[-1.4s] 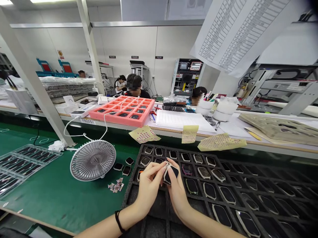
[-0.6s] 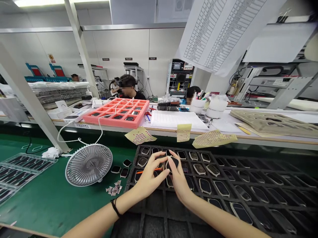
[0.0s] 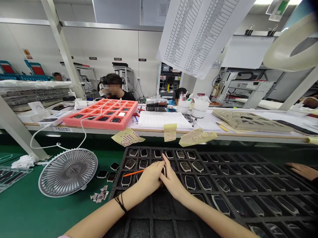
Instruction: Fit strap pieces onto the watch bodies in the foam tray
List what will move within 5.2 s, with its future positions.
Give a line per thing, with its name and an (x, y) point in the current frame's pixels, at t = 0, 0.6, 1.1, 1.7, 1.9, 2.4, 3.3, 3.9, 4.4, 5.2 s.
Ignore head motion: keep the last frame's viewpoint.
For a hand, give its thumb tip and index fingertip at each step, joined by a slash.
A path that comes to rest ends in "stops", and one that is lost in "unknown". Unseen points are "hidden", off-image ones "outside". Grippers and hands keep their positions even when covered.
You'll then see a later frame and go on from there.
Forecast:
silver watch body: (156, 173) (160, 178) (154, 171) (146, 167) (147, 168) (147, 169) (148, 168) (147, 169) (136, 180) (128, 200)
silver watch body: (159, 173) (163, 178) (164, 172) (164, 171) (163, 171) (158, 178) (155, 183) stops
silver watch body: (161, 173) (166, 178) (168, 174) (167, 172) (167, 173) (162, 179) (159, 186) (158, 189) (157, 189) (159, 186)
silver watch body: (163, 172) (169, 178) (171, 174) (171, 173) (170, 174) (166, 179) (163, 189) (162, 192) (161, 192) (164, 187)
left hand: (159, 178)/(168, 165) (169, 187)/(171, 168) (165, 184)/(164, 163) (148, 160)/(152, 154) (149, 162)/(153, 156) (150, 164)/(155, 157) (150, 163)/(155, 157) (150, 165)/(154, 157) (140, 178)/(145, 172) (133, 202)/(139, 191)
right hand: (158, 171)/(162, 154) (162, 177)/(158, 172) (163, 172)/(160, 167) (163, 169)/(161, 165) (162, 171)/(160, 165) (154, 186)/(154, 173) (158, 188)/(152, 174) (158, 191)/(149, 178) (158, 193)/(149, 180) (153, 195)/(151, 178)

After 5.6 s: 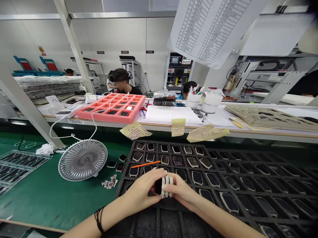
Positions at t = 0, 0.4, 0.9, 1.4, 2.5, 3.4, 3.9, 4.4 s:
silver watch body: (161, 186) (163, 187) (146, 190) (150, 190) stops
silver watch body: (167, 186) (171, 188) (170, 193) stops
silver watch body: (171, 186) (187, 186) (183, 195) stops
purple watch body: hidden hidden hidden (247, 233) (244, 220) (231, 197) (223, 192) (208, 194)
silver watch body: (230, 202) (230, 202) (230, 202) (230, 202) (230, 202) (225, 199) (217, 194) (206, 196)
left hand: (160, 195)/(167, 173) (169, 199)/(174, 180) (151, 204)/(157, 183) (125, 194)/(140, 187) (128, 189)/(134, 181) (127, 188)/(134, 181) (123, 185)/(129, 179) (120, 189)/(126, 182)
right hand: (163, 188)/(156, 178) (183, 176)/(174, 179) (179, 190)/(174, 182) (240, 226)/(235, 218) (243, 214)/(240, 202) (241, 210)/(214, 183) (229, 203)/(204, 178) (207, 189)/(201, 173)

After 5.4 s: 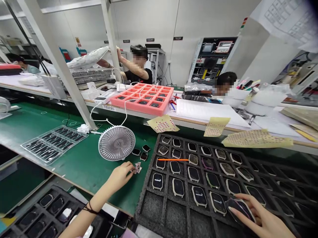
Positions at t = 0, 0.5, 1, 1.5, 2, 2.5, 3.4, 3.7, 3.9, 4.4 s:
purple watch body: (240, 210) (247, 212) (228, 190) (203, 187) (201, 192) (201, 222) (189, 231) (183, 230) (191, 228) (196, 224)
silver watch body: hidden hidden (222, 192) (198, 190) (196, 195) (195, 226) (181, 228) (176, 229) (183, 228) (188, 226)
silver watch body: hidden hidden (216, 193) (191, 191) (188, 196) (187, 228) (175, 229) (171, 230) (177, 227) (182, 226)
left hand: (133, 171)/(135, 171) (138, 170)/(140, 170) (138, 165)/(140, 166) (173, 202)/(184, 201) (182, 206)/(191, 205) outside outside/(174, 236) (146, 168)/(145, 171) (137, 169)/(140, 169) (135, 169)/(137, 169)
right hand: (234, 208)/(233, 198) (241, 198)/(232, 193) (225, 179)/(210, 173) (198, 175)/(183, 172) (197, 179)/(181, 172) (196, 205)/(178, 195) (187, 224)/(170, 205) (184, 223)/(169, 196) (188, 212)/(173, 193) (192, 206)/(177, 189)

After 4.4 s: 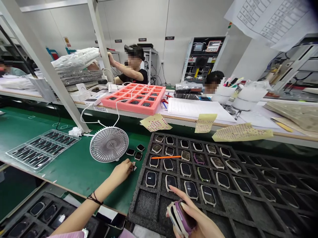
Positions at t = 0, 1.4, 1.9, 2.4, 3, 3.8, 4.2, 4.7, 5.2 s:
purple watch body: (186, 217) (186, 199) (185, 203) (185, 207) (184, 209) (183, 223) (185, 205) (189, 205) (189, 202)
silver watch body: (179, 219) (182, 203) (182, 208) (182, 214) (181, 215) (180, 212) (180, 210) (185, 209) (184, 206)
silver watch body: (174, 221) (179, 207) (179, 214) (178, 219) (177, 221) (176, 215) (175, 213) (180, 211) (180, 208)
left hand: (129, 170)/(132, 170) (178, 209)/(184, 213) (174, 210)/(182, 213) (174, 214)/(182, 216) (172, 219)/(182, 220) (180, 226)/(166, 205) (167, 201)/(158, 188) (134, 168)/(134, 167) (138, 160)/(139, 160)
right hand: (182, 200)/(169, 186) (183, 186)/(170, 178) (182, 189)/(168, 180) (182, 193)/(167, 183) (181, 195)/(164, 186) (181, 207)/(173, 187) (183, 192)/(168, 182) (185, 191)/(173, 182) (186, 188)/(172, 181)

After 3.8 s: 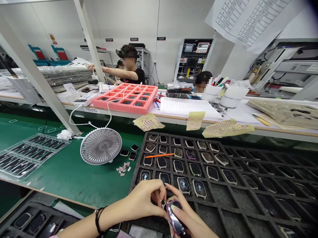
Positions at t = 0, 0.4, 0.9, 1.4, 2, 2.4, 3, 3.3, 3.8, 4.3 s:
purple watch body: (175, 217) (177, 200) (181, 199) (181, 197) (180, 205) (180, 210) (179, 209) (186, 206) (180, 187) (176, 172)
silver watch body: (173, 207) (173, 205) (177, 204) (176, 201) (177, 213) (175, 218) (174, 217) (176, 205) (178, 187) (180, 172)
silver watch body: (169, 210) (168, 208) (173, 206) (172, 203) (171, 215) (170, 221) (169, 220) (173, 207) (179, 188) (184, 172)
left hand: (172, 220)/(159, 201) (160, 197)/(151, 186) (128, 169)/(129, 167) (131, 160)/(132, 160) (172, 205)/(177, 209) (173, 210)/(177, 210) unknown
right hand: (173, 202)/(166, 184) (174, 188)/(161, 179) (177, 187)/(166, 179) (177, 183)/(165, 178) (174, 189)/(160, 183) (171, 194)/(160, 189) (173, 195)/(160, 184) (181, 194)/(171, 172) (172, 166)/(178, 139) (180, 172)/(171, 159)

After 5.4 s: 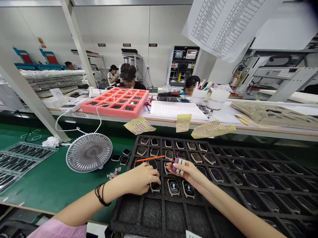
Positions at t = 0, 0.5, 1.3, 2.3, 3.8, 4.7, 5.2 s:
purple watch body: (175, 165) (183, 159) stops
silver watch body: (179, 167) (186, 161) stops
silver watch body: (182, 168) (190, 162) stops
right hand: (174, 164)/(171, 161) (182, 157)/(179, 154) (182, 159)/(179, 155) stops

